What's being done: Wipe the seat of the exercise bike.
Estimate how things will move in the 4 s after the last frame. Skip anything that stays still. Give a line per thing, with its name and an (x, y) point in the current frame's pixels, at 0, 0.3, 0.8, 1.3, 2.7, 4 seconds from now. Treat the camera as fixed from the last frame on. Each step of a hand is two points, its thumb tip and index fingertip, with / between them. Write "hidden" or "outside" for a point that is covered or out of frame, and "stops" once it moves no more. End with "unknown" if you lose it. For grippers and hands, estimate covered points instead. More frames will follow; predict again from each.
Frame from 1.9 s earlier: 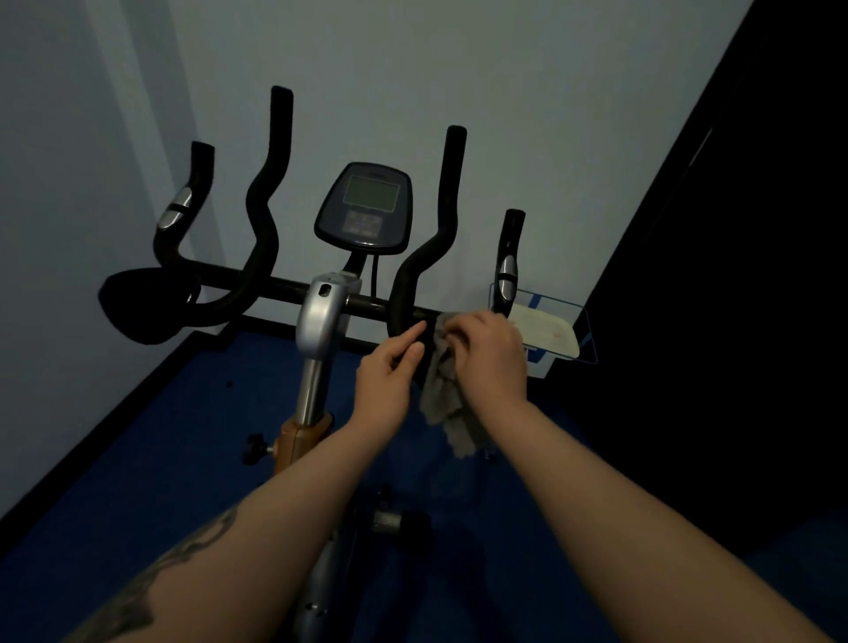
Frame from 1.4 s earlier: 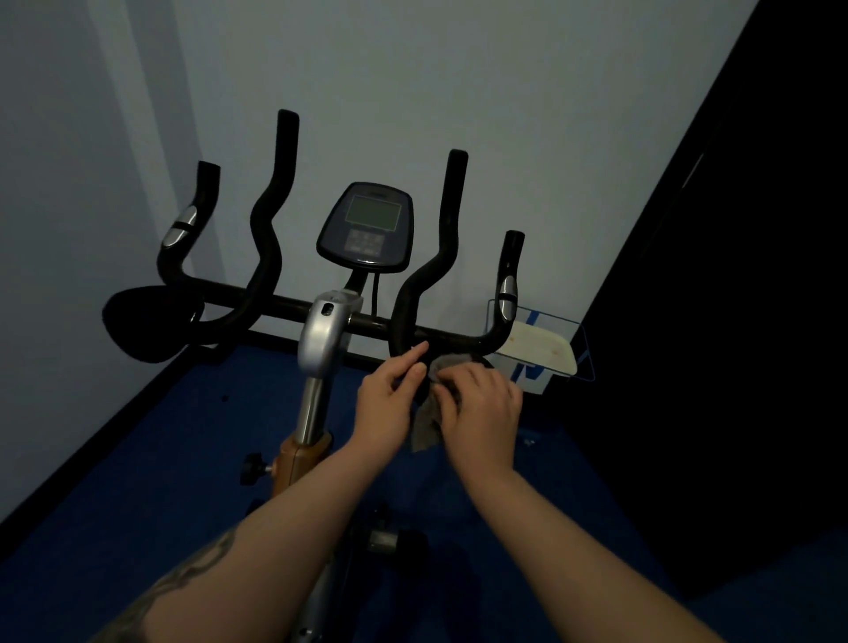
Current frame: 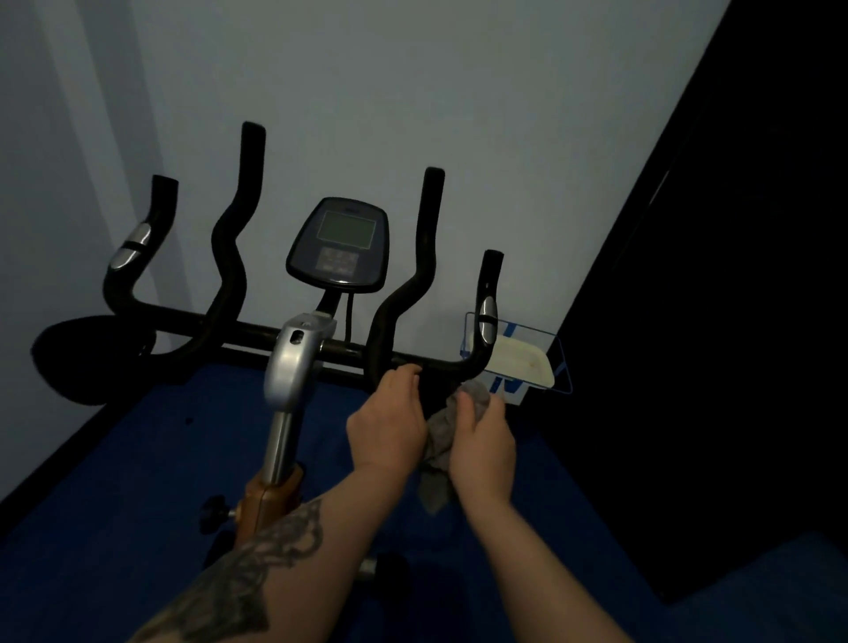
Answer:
gray cleaning cloth: (445, 435) (445, 426) (444, 432) (442, 419) (441, 433) (414, 410)
left hand: (410, 381)/(413, 372) (409, 379)/(414, 370) (412, 380)/(411, 380) (410, 377)/(413, 378) (406, 393)/(411, 369) (397, 421)/(392, 422)
right hand: (466, 389)/(465, 396) (465, 383)/(463, 394) (461, 399)/(468, 402) (453, 369)/(459, 382) (450, 393)/(455, 391) (386, 371)/(387, 383)

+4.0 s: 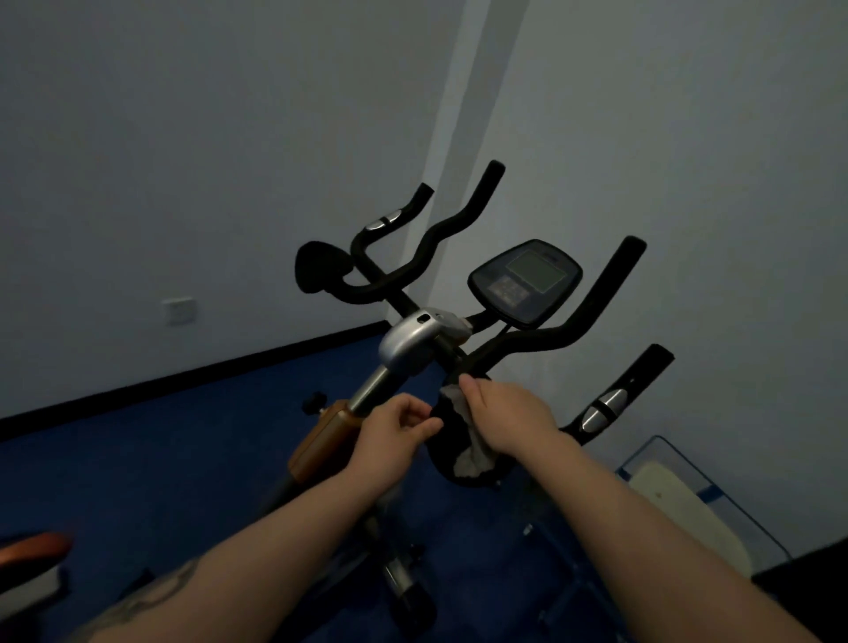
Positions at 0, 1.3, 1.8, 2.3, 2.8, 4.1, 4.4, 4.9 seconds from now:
gray cleaning cloth: (468, 431) (459, 440) (476, 442) (484, 449) (442, 486) (458, 442) (451, 454) (480, 442)
left hand: (439, 420)/(433, 417) (430, 436)/(425, 434) (438, 413)/(447, 400) (438, 416)/(447, 403) (439, 413)/(446, 400) (420, 394)/(440, 405) (419, 389)/(439, 406) (436, 397)/(449, 398)
right hand: (462, 379)/(465, 396) (436, 379)/(457, 414) (504, 405)/(501, 436) (512, 431)/(502, 455) (488, 460)/(484, 476) (463, 415)/(464, 408) (452, 428)/(449, 422) (498, 394)/(499, 390)

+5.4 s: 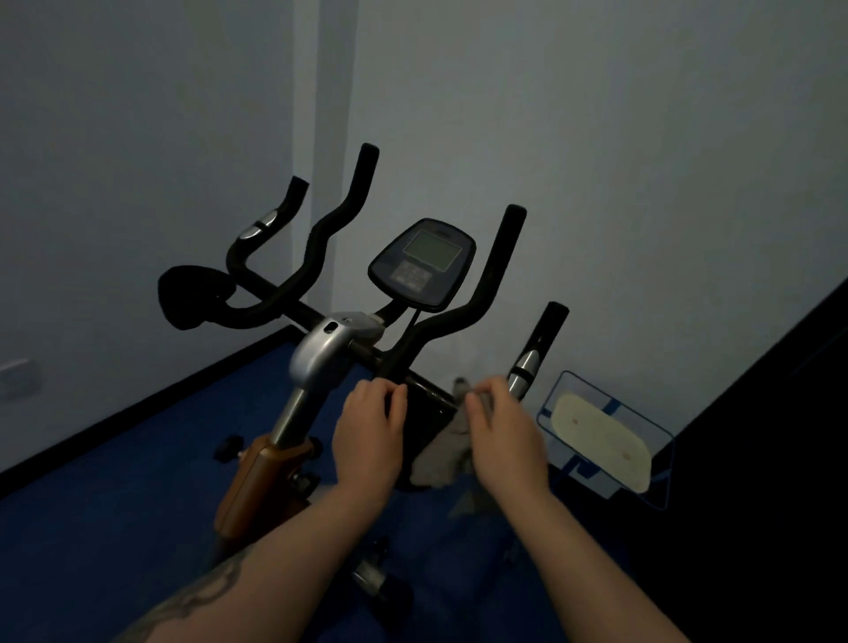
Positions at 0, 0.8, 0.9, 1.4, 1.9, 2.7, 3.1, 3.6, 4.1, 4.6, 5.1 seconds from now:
gray cleaning cloth: (449, 448) (421, 387) (417, 386) (446, 400) (442, 406) (453, 395) (429, 385) (426, 385) (488, 388) (493, 372) (503, 367)
left hand: (399, 386)/(401, 400) (395, 392)/(394, 406) (397, 389)/(393, 405) (396, 393)/(396, 404) (390, 390)/(396, 398) (405, 355)/(411, 342) (390, 361)/(403, 344) (392, 359)/(406, 345) (491, 333)/(496, 327) (485, 320)/(506, 312) (464, 323)/(479, 317)
right hand: (469, 389)/(470, 398) (417, 393)/(427, 384) (412, 389)/(423, 382) (443, 385)/(441, 384) (433, 398)/(418, 392) (467, 397)/(454, 384) (434, 397)/(420, 371) (436, 394)/(422, 372) (491, 343)/(484, 326) (507, 373)/(505, 366) (532, 333)/(538, 338)

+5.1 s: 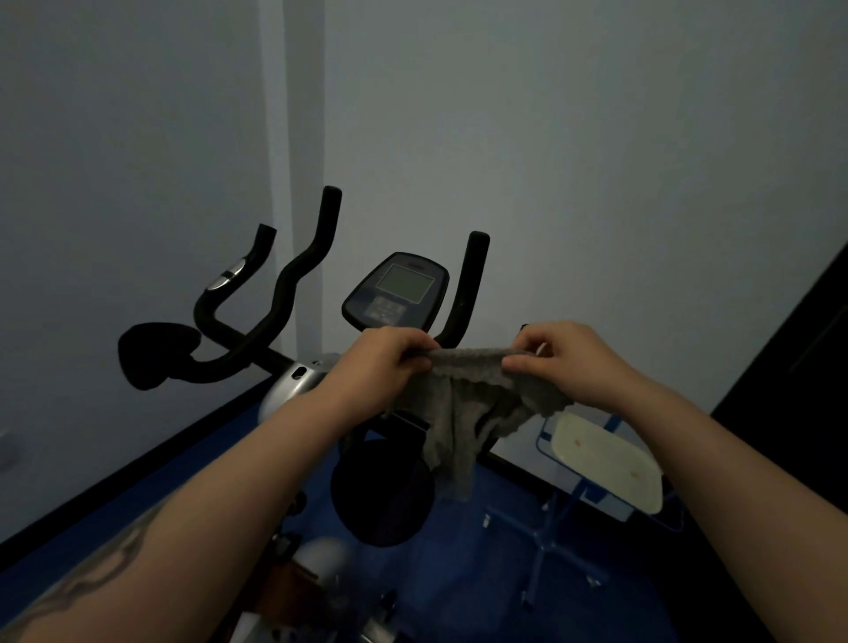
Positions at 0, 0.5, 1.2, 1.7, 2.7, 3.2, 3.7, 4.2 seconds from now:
gray cleaning cloth: (474, 398) (474, 391) (481, 410) (472, 405) (482, 387) (482, 387) (475, 420) (432, 447)
left hand: (429, 356)/(445, 348) (434, 334)/(431, 351) (454, 446)/(455, 384) (462, 393)/(456, 384) (506, 438)/(494, 359) (397, 390)/(411, 374) (397, 420)/(409, 403) (351, 431)/(362, 408)
right hand: (500, 359)/(507, 364) (497, 331)/(502, 343) (476, 398)/(486, 374) (505, 398)/(521, 389) (497, 357)/(487, 361) (486, 442)/(470, 425) (469, 443)/(457, 399) (424, 453)/(426, 428)

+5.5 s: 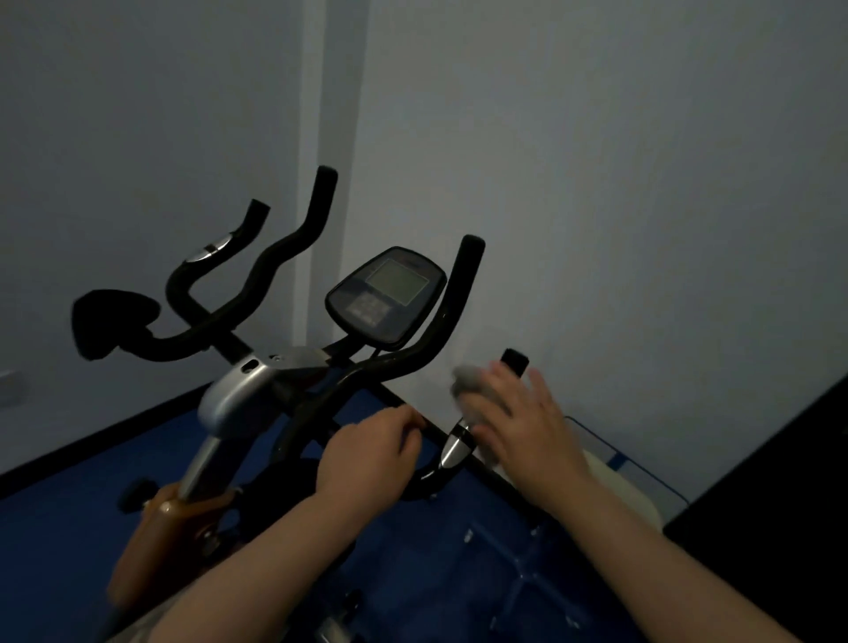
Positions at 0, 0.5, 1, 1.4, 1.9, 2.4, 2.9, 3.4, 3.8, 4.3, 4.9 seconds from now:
gray cleaning cloth: (474, 395) (484, 348) (513, 346) (499, 387) (492, 387) (451, 427) (380, 465) (364, 459) (355, 454) (391, 371) (334, 390)
left hand: (417, 423)/(424, 420) (421, 432)/(419, 442) (413, 426)/(412, 436) (410, 426)/(407, 434) (411, 426)/(410, 439) (370, 415)/(377, 421) (290, 446)/(296, 431) (283, 441)/(273, 441) (266, 444)/(273, 452) (310, 460)/(280, 440) (323, 483)/(276, 445)
right hand: (474, 427)/(466, 399) (478, 370)/(482, 359) (528, 334)/(518, 331) (518, 371)/(502, 370) (513, 368)/(514, 366) (410, 453)/(390, 435) (366, 485)/(361, 420) (351, 478)/(362, 459) (356, 478)/(353, 467) (375, 365)/(366, 343) (327, 398)/(311, 382)

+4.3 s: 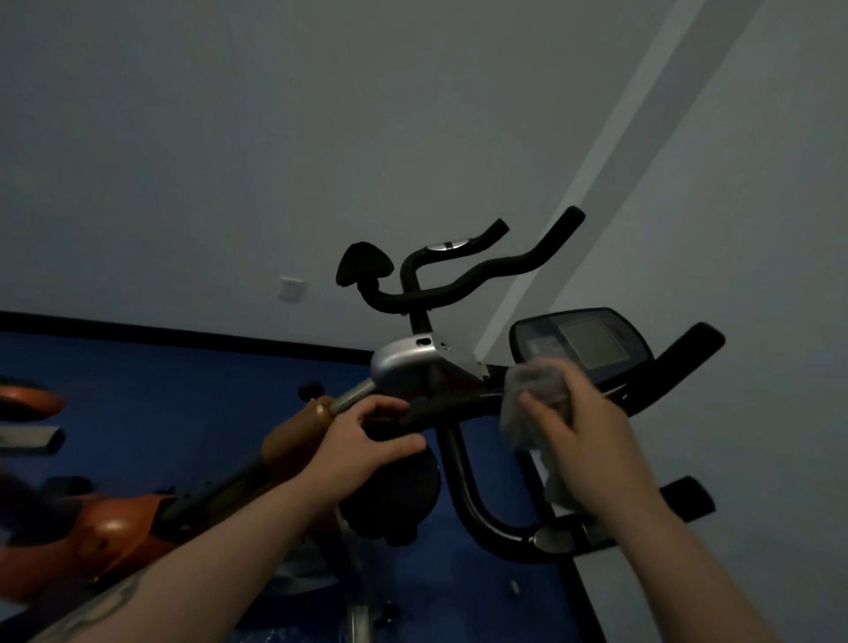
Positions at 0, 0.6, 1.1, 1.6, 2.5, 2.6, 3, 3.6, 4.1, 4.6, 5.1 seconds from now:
gray cleaning cloth: (533, 408) (474, 398) (418, 392) (418, 397) (485, 379) (521, 382) (521, 392) (546, 401) (625, 386) (559, 426) (556, 432)
left hand: (422, 439)/(411, 409) (420, 464)/(406, 411) (418, 456)/(400, 433) (419, 456)/(395, 438) (440, 354)/(453, 350) (443, 362)/(460, 362) (443, 377)/(460, 375) (467, 405)/(490, 380) (551, 381)/(556, 388) (537, 384)/(549, 393) (518, 354)/(534, 367)
right hand: (521, 393)/(524, 369) (464, 401)/(460, 380) (394, 408)/(408, 388) (399, 390)/(402, 385) (481, 380)/(475, 371) (517, 375)/(512, 366) (523, 396)/(517, 371) (553, 412)/(542, 383) (626, 388)/(627, 367) (559, 425)/(550, 399) (564, 397)/(556, 377)

